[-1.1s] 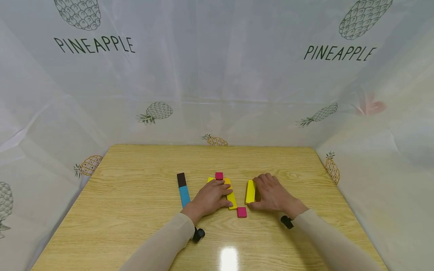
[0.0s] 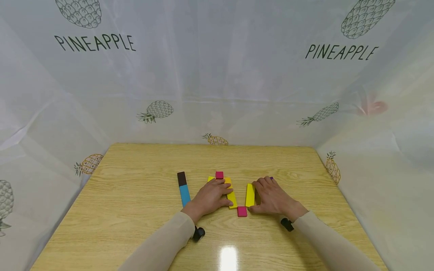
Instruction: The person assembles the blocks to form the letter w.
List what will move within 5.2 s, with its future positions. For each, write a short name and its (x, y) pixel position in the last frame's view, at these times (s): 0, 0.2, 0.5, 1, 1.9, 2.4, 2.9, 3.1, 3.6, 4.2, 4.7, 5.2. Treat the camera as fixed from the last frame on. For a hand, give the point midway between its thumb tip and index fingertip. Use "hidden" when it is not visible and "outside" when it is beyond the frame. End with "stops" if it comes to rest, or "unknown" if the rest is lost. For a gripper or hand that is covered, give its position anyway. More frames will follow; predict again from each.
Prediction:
purple block: (271, 179) (271, 179) (271, 179) (271, 179) (271, 179) (269, 186) (268, 186) (268, 185) (263, 180) (254, 175) stops
right hand: (253, 199) (253, 199) (253, 198) (264, 187) (277, 198) (272, 188) (273, 188) (273, 188) (269, 183) (260, 177) (256, 176) (256, 175)

